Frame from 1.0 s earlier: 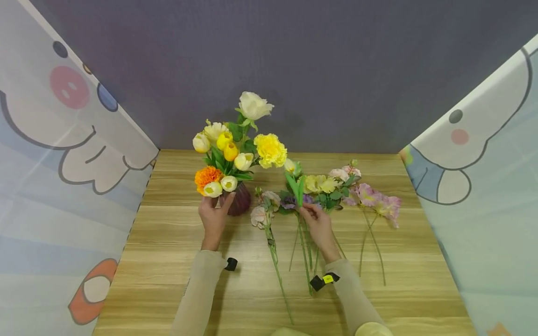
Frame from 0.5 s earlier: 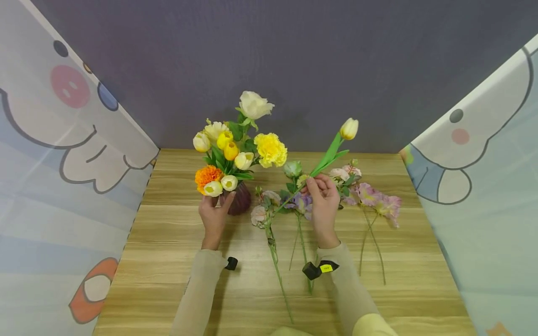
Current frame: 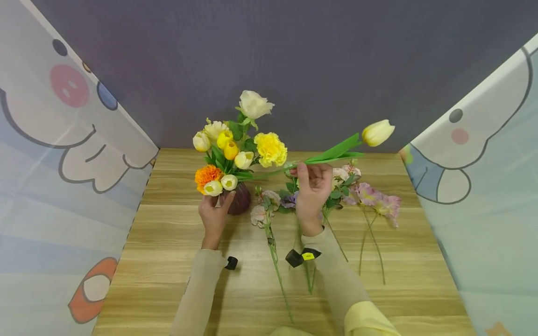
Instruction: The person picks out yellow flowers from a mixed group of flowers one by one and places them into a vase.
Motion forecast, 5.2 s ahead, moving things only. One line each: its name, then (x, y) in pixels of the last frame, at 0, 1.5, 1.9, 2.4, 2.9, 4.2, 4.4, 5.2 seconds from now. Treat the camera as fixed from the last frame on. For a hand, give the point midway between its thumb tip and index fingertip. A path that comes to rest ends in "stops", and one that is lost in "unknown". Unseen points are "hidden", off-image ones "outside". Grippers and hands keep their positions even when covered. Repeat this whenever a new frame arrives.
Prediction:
pale yellow tulip: (346, 147) (249, 181) (245, 179) (244, 176) (237, 179) (226, 185) stops
ruffled yellow iris: (318, 187) (318, 187) (318, 187) (318, 187) (318, 187) (329, 176) (340, 169) (362, 149)
right hand: (305, 165) (238, 179) (239, 183) (261, 193) (305, 206) (335, 204) (341, 198) (327, 176)

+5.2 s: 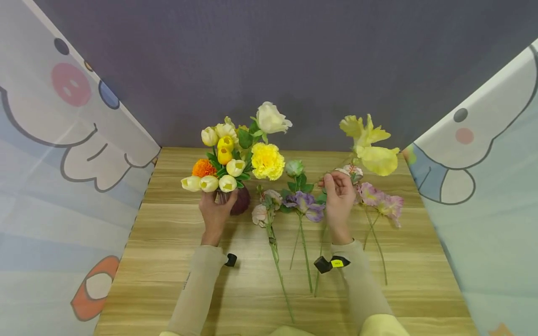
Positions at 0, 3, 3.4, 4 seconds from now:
ruffled yellow iris: (365, 149) hidden (250, 190) (247, 187)

